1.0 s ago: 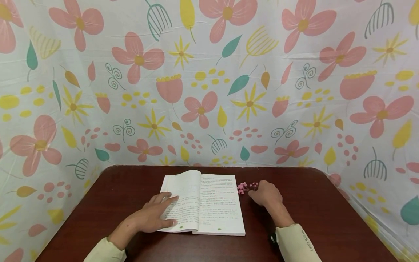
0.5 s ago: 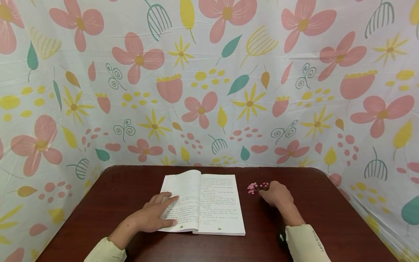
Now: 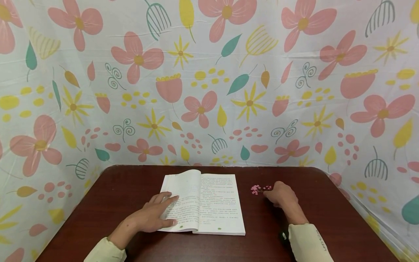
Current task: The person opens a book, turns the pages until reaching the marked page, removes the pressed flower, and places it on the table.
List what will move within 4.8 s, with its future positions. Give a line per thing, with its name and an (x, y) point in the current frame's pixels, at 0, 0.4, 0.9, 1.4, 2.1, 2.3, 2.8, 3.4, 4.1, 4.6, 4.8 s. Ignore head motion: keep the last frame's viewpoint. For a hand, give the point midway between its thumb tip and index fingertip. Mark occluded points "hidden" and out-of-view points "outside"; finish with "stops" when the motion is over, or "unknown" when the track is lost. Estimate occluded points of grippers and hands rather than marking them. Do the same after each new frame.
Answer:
paperback book with illustrated cover: (200, 203) (200, 203) (200, 203) (200, 203) (200, 203) (200, 203) (199, 203) (199, 201) (200, 200) (206, 199) (211, 200)
left hand: (184, 209) (184, 209) (184, 209) (185, 208) (184, 208) (185, 209) (181, 198) (165, 179) (173, 176) (188, 185) (195, 191)
right hand: (276, 197) (277, 198) (278, 198) (263, 196) (247, 203) stops

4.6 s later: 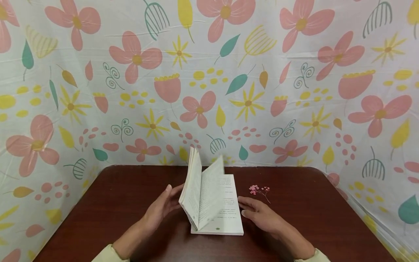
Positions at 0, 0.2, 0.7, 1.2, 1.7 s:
paperback book with illustrated cover: (205, 199) (210, 200) (217, 200) stops
left hand: (186, 185) (193, 191) (210, 219) (211, 233) (211, 233)

